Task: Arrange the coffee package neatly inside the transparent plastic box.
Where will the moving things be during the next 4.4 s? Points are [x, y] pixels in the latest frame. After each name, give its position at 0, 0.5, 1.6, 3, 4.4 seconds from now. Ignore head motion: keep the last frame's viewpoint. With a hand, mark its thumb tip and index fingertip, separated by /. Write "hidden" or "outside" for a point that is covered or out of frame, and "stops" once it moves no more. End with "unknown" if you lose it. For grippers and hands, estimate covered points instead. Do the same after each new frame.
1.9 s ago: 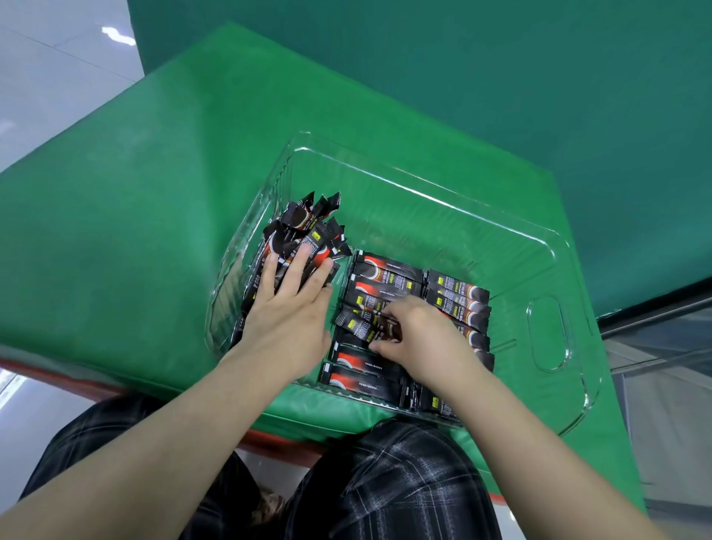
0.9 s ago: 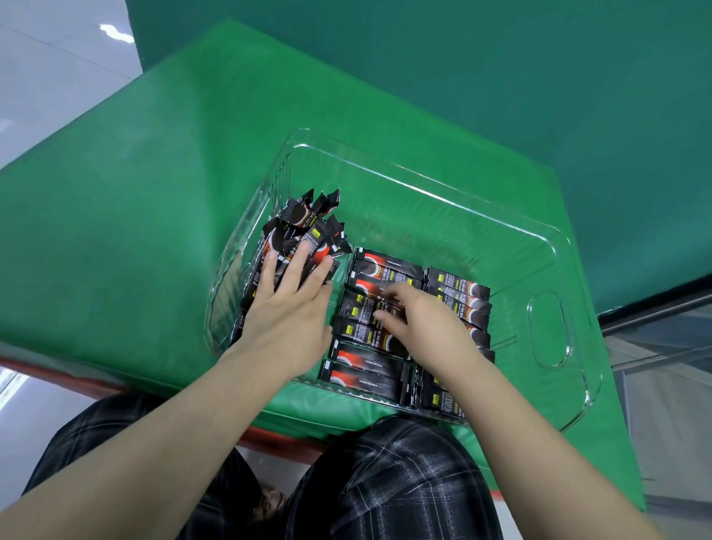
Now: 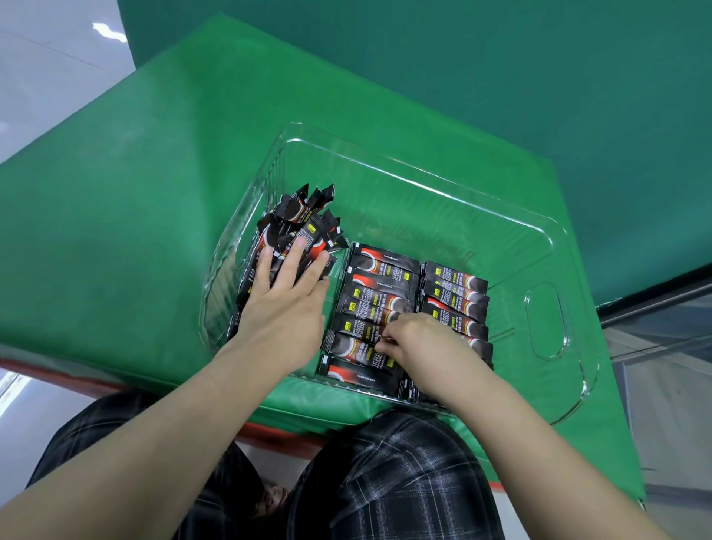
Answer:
left hand: [321, 305]/[328, 261] [321, 307]/[327, 262] [337, 321]/[331, 263] [337, 308]/[341, 263] [309, 332]/[315, 292]
right hand: [372, 338]/[391, 343] [354, 356]/[356, 339] [420, 378]/[409, 372] [381, 334]/[359, 317] [303, 228]/[317, 229]

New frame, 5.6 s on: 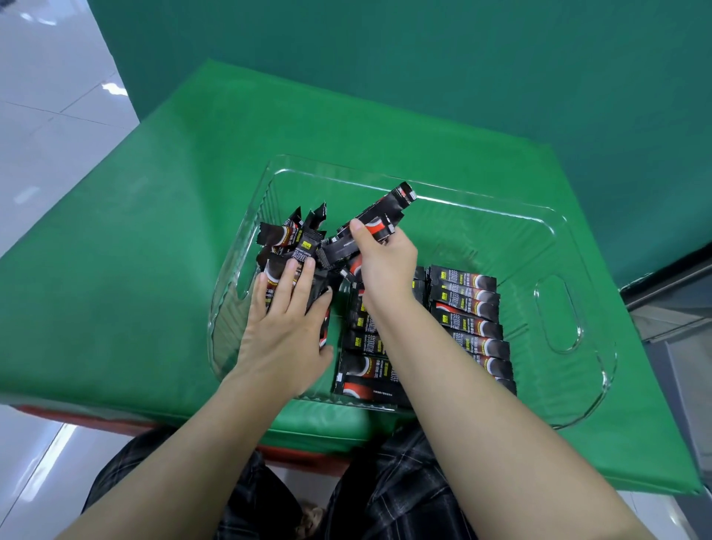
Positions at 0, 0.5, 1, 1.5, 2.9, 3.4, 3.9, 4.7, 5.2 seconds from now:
small bunch of black coffee stick packets: [367, 230] [397, 258] [366, 326] [363, 336] [386, 265] [385, 263] [383, 269] [390, 272] [381, 271]
right hand: [355, 221]/[359, 232] [383, 243]/[386, 243] [354, 297]/[363, 253] [356, 294]/[361, 286] [401, 280]/[399, 268] [383, 259]/[397, 249] [407, 291]/[395, 275] [398, 288]/[413, 278] [366, 279]/[390, 269]

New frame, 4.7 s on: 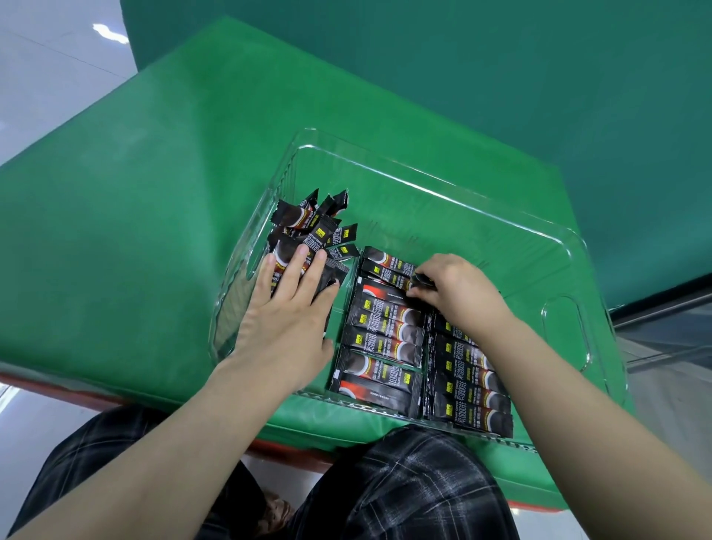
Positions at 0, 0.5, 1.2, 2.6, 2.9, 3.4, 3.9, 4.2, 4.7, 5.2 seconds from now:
black coffee stick packet: [338, 237] [338, 237] [338, 237] [338, 237] [338, 237] [338, 237] [338, 237] [342, 236] [377, 252] [387, 319]
right hand: [405, 289]/[420, 280] [376, 275]/[401, 268] [403, 299]/[419, 293] [375, 305]/[382, 268] [395, 317]/[395, 296] [377, 312]/[361, 293] [370, 299]/[361, 279] [344, 251]/[344, 215] [392, 245]/[392, 246] [403, 317]/[398, 314]

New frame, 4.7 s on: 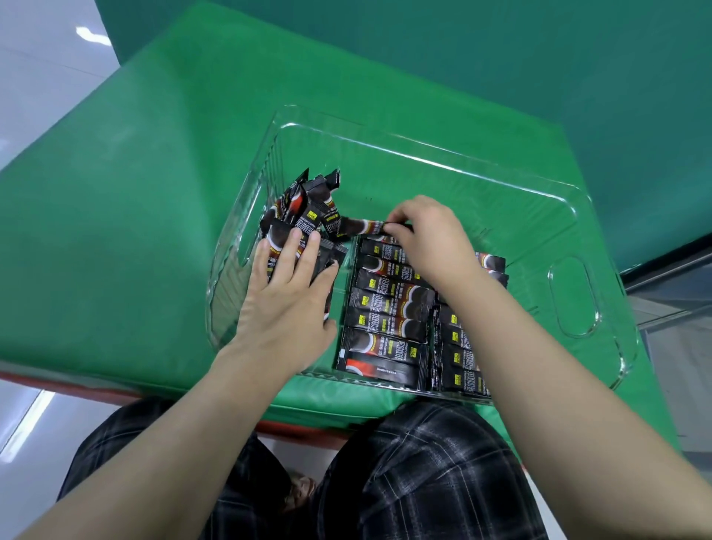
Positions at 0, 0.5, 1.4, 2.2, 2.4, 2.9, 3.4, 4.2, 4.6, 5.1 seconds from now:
black coffee stick packet: [372, 228] [387, 295] [393, 290] stops
black coffee stick packet: [324, 205] [324, 205] [324, 205] [386, 300] [385, 324] stops
black and red coffee stick packet: hidden hidden hidden [320, 193] [320, 193] [320, 193] [320, 196] [395, 289] [383, 343] [378, 345]
right hand: [388, 221]/[388, 222] [404, 292]/[400, 290] [376, 275]/[378, 252] [399, 302]/[398, 295] [385, 322]/[384, 312] [374, 333]/[374, 309] [320, 178]/[331, 193] [429, 293]/[434, 296] [416, 330]/[421, 337] [368, 362]/[371, 328]

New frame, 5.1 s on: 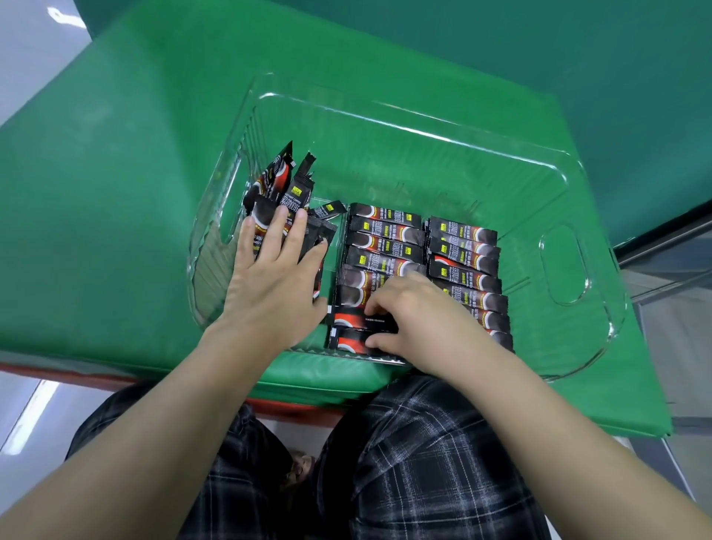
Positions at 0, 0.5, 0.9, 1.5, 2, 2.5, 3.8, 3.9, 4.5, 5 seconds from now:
black and red coffee stick packet: [369, 321] [368, 322] [381, 329] [381, 343] [375, 335] [373, 322] stops
black coffee stick packet: [294, 199] [294, 199] [294, 199] [294, 199] [294, 199] [294, 199] [294, 199] [294, 199] [296, 197] [322, 188]
right hand: [359, 338]/[362, 304] [368, 327]/[373, 302] [385, 342]/[387, 315] [391, 353]/[391, 324] [388, 340]/[395, 339] [371, 332]/[367, 329] [347, 264]/[328, 251] [337, 240]/[334, 223] [282, 193]/[297, 201] [350, 172]/[345, 181]

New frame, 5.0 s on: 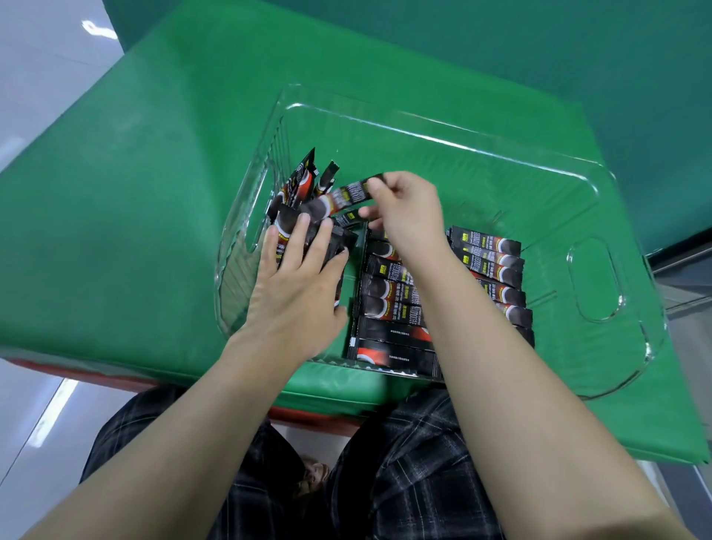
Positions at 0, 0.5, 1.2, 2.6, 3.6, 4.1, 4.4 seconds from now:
black coffee stick packet: [344, 197] [452, 199] [404, 232] hidden [396, 237] stops
black coffee stick packet: [346, 219] [346, 219] [346, 219] [346, 229] [368, 187] [394, 216] [397, 220]
left hand: [349, 294]/[347, 232] [349, 294]/[349, 232] [350, 292]/[348, 231] [348, 293]/[363, 246] [350, 293]/[351, 241] stops
right hand: [372, 181]/[367, 190] [454, 159]/[446, 155] [397, 229]/[401, 197] [362, 213]/[361, 216] [384, 185]/[387, 177] [407, 206]/[395, 199] [397, 219]/[384, 217]

